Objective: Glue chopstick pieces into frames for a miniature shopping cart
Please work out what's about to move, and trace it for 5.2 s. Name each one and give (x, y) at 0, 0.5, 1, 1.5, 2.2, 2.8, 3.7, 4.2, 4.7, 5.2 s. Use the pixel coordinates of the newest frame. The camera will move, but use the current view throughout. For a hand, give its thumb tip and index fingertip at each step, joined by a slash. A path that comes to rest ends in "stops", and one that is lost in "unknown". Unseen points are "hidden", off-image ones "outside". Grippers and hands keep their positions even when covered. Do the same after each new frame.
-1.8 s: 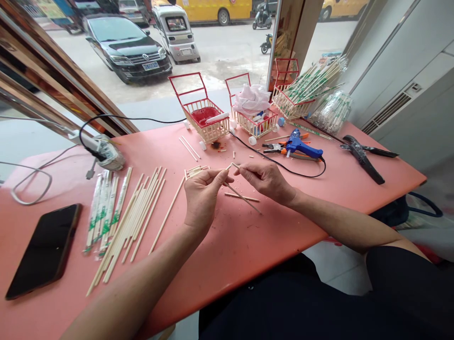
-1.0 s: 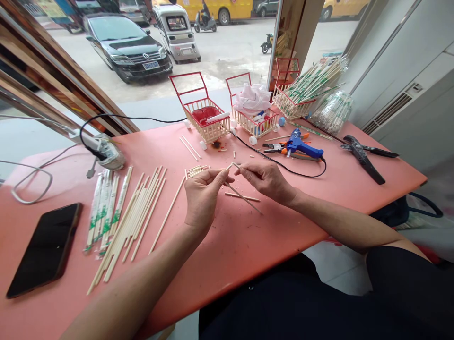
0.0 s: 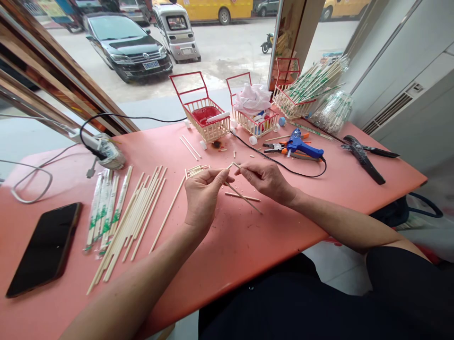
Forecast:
left hand: (230, 169)/(231, 175) (230, 169)/(232, 175) (230, 169)/(231, 175) (230, 169)/(232, 175) (230, 169)/(231, 176) (230, 169)/(230, 175) (221, 159)/(230, 169) (234, 164)/(233, 171) (236, 167)/(230, 174) (235, 163)/(231, 172)

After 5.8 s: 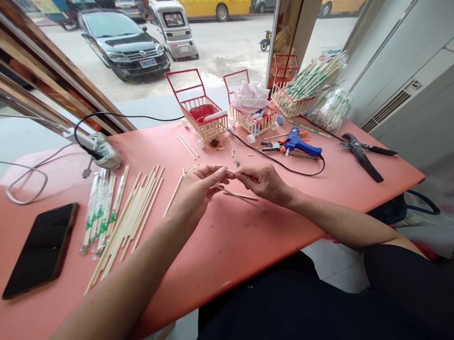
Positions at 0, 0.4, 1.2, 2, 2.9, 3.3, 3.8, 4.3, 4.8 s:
left hand: (233, 167)/(227, 172) (233, 165)/(227, 173) (234, 168)/(228, 176) (237, 164)/(228, 174) (229, 170)/(232, 176) (232, 170)/(234, 173) (229, 171)/(233, 177) (220, 160)/(226, 160) (225, 170)/(227, 176)

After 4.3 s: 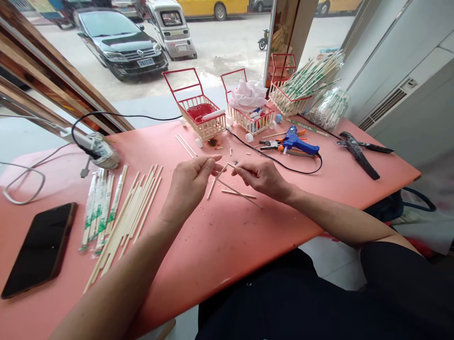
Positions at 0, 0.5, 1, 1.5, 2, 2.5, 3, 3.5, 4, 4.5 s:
U-shaped chopstick frame: (236, 184) (234, 186) (235, 187) (235, 187) (235, 187) (237, 188) (237, 189) (240, 191) (233, 172) (227, 163)
left hand: (218, 158)/(224, 158) (223, 169)/(226, 174) (222, 168)/(223, 179) (223, 168)/(222, 183) (223, 168)/(222, 182) (221, 169)/(222, 182) (221, 170)/(223, 179) (230, 176)/(230, 173) (219, 174)/(213, 179) (215, 175)/(213, 175)
right hand: (234, 169)/(232, 177) (233, 173)/(230, 180) (232, 174)/(229, 180) (232, 174)/(230, 181) (232, 173)/(231, 182) (231, 175)/(237, 186) (232, 175)/(233, 184) (227, 179)/(229, 183) (262, 131)/(248, 143) (233, 161)/(235, 165)

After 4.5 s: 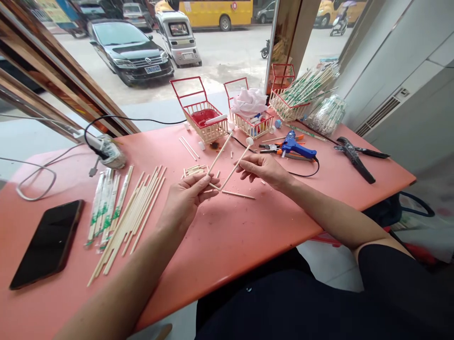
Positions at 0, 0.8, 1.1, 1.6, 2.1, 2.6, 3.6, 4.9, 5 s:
U-shaped chopstick frame: (227, 165) (228, 188) (230, 189) (230, 190) (230, 191) (227, 189) (225, 191) (227, 196) (226, 199)
short cut chopstick piece: (238, 195) (238, 195) (238, 195) (238, 195) (238, 195) (238, 195) (241, 161) (240, 164) (240, 167)
left hand: (216, 176)/(213, 176) (226, 181)/(224, 178) (229, 184)/(227, 181) (230, 185)/(227, 185) (231, 186)/(228, 186) (225, 182)/(222, 182) (225, 187)/(221, 184) (223, 177)/(222, 175) (222, 176)/(221, 173)
right hand: (233, 163)/(235, 167) (229, 178)/(233, 183) (233, 176)/(225, 158) (230, 187)/(217, 153) (228, 188)/(215, 163) (239, 162)/(233, 160) (246, 165)/(245, 166) (228, 171)/(244, 177) (226, 174)/(246, 178)

